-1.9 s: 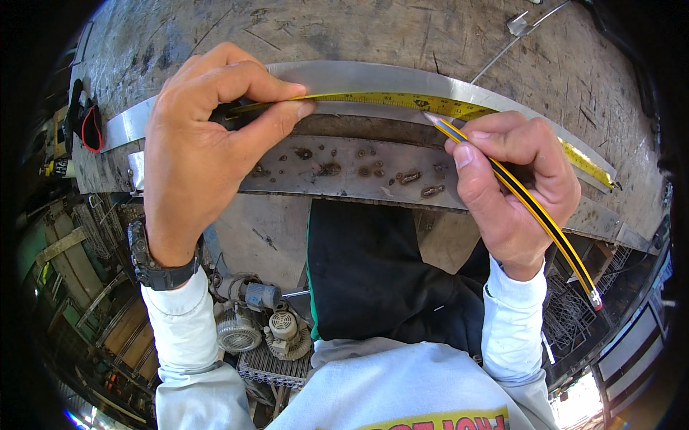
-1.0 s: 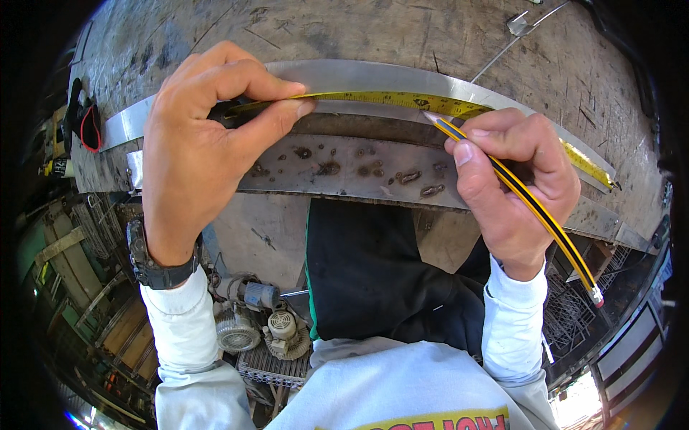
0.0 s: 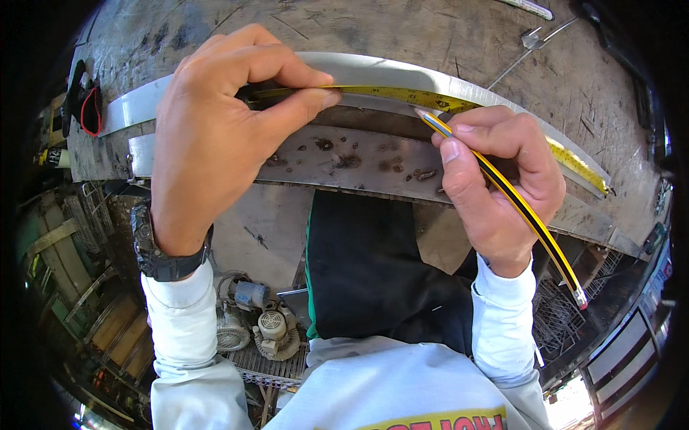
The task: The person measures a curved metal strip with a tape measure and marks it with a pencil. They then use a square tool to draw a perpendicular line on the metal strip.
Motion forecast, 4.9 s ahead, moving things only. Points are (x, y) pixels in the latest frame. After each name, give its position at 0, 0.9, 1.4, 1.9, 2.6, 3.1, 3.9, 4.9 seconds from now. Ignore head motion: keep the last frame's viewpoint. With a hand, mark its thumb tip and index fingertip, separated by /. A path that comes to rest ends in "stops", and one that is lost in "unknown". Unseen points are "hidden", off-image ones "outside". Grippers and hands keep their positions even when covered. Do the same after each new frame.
yellow and black pencil: (514, 193) (519, 193) (593, 231) (574, 205) (580, 221) (502, 217) (495, 191) (526, 186)
yellow tape measure: (393, 94) (395, 92) (430, 101) (434, 103) (430, 98) (396, 91) (387, 92) (386, 95)
right hand: (443, 151)/(461, 145) (443, 145)/(466, 141) (589, 192)/(595, 172) (551, 148)/(562, 139) (561, 157)/(572, 148) (428, 154)/(446, 139) (419, 140)/(441, 138) (464, 151)/(483, 145)

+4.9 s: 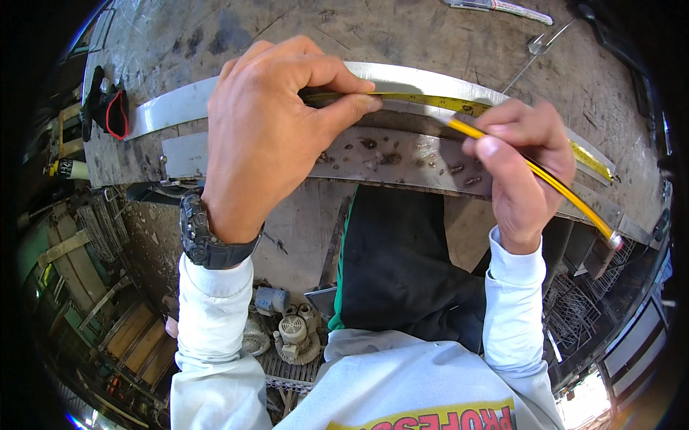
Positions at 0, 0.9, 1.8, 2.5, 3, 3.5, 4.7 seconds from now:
yellow and black pencil: (538, 172) (524, 177) (530, 174) (488, 168) (484, 167) (491, 161) (455, 155)
yellow tape measure: (415, 99) (429, 96) (350, 82) (349, 92) (357, 100) (358, 101) (334, 96)
left hand: (351, 103)/(351, 86) (305, 110)/(303, 77) (213, 98)/(209, 94) (211, 104)/(210, 98) stops
right hand: (486, 145)/(501, 139) (492, 111)/(491, 106) (494, 113)/(494, 107) (417, 134)/(440, 126) (419, 131)/(440, 128) (424, 131)/(447, 127) (395, 131)/(410, 122)

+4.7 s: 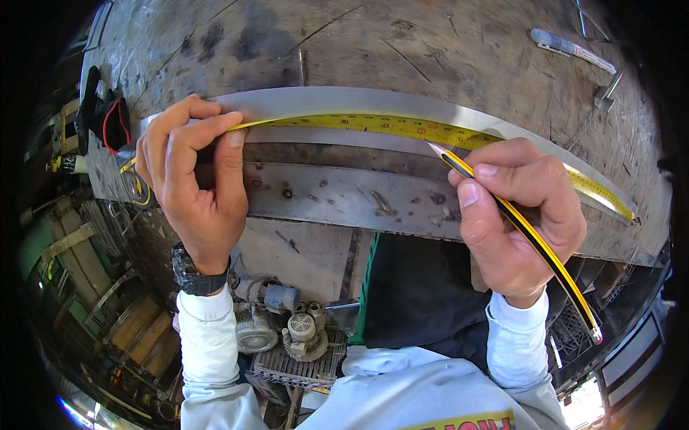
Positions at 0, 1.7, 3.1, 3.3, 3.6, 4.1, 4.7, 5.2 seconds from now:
yellow and black pencil: (527, 231) (546, 225) (500, 221) (498, 227) (508, 216) (514, 218) (507, 215) (518, 215)
yellow tape measure: (388, 125) hidden hidden (356, 115) (359, 116) (358, 115) (349, 116) (357, 116)
right hand: (467, 190)/(488, 187) (482, 207)/(505, 194) (435, 177)/(452, 171) (432, 184)/(448, 178) (440, 180)/(457, 173) (445, 196)/(463, 182) (447, 182)/(464, 170) (449, 191)/(467, 173)

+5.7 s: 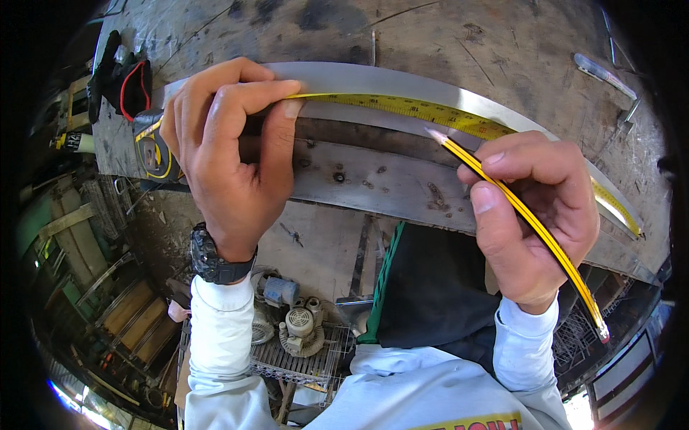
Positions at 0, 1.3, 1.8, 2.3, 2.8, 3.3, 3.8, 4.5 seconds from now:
yellow and black pencil: (533, 221) (529, 207) (543, 210) (502, 211) (498, 205) (497, 208) (506, 197) (495, 219)
yellow tape measure: (404, 106) (398, 105) (395, 106) (381, 102) (380, 100) (383, 101) (384, 101) (506, 138)
left hand: (289, 97)/(289, 90) (282, 100)/(286, 87) (284, 101)/(286, 87) (286, 100)/(287, 87) (290, 98)/(288, 87) (292, 98)/(291, 87) (291, 98)/(290, 87) (271, 103)/(267, 91)
right hand: (478, 195)/(498, 170) (471, 177)/(493, 168) (481, 190)/(500, 175) (446, 182)/(454, 156) (431, 163)/(441, 147) (426, 163)/(439, 151) (436, 158)/(449, 145) (407, 191)/(417, 171)

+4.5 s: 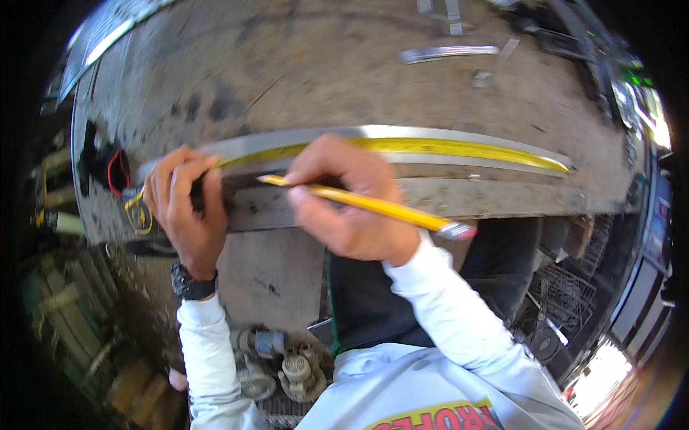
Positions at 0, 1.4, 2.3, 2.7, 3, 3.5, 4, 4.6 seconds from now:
yellow and black pencil: (368, 203) (529, 146) (619, 210) stops
yellow tape measure: (382, 145) (378, 127) (552, 164) (561, 167) (543, 161) (498, 144) (488, 142) (532, 155)
long shiny metal strip: (382, 132) (382, 132) (537, 166) (545, 170) (540, 169) (491, 143) stops
left hand: (214, 168)/(210, 161) (166, 171)/(162, 156) (434, 135)/(425, 124) (476, 138)/(465, 128) (438, 141)/(428, 126) (263, 136)/(258, 116) (329, 128)/(325, 116) (307, 132)/(302, 121)
right hand: (297, 202)/(300, 188) (514, 148)/(522, 131) (609, 193)/(610, 190) stops

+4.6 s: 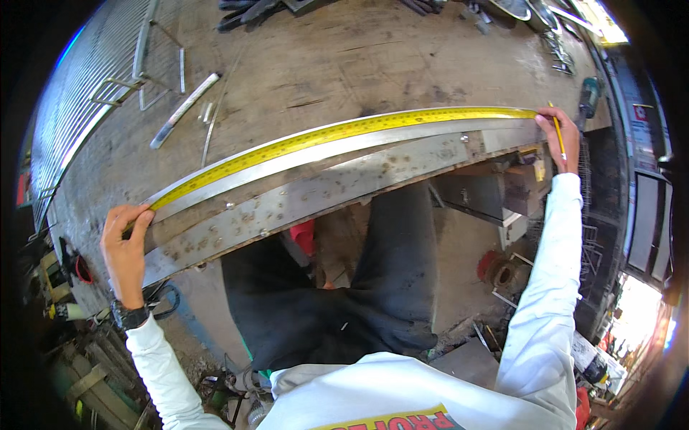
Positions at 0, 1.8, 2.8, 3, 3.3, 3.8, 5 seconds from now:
yellow and black pencil: (559, 134) (345, 185) (339, 175) (341, 175) (348, 173) (317, 177) (313, 189)
yellow tape measure: (344, 130) (277, 171) (278, 169) (278, 168) (278, 168) (270, 169) (259, 170)
right hand: (539, 116)/(541, 112) (298, 183)/(312, 170) (295, 174)/(314, 166) (295, 172)/(314, 166) (298, 177)/(321, 166) (292, 187)/(299, 164) (279, 186)/(290, 176)

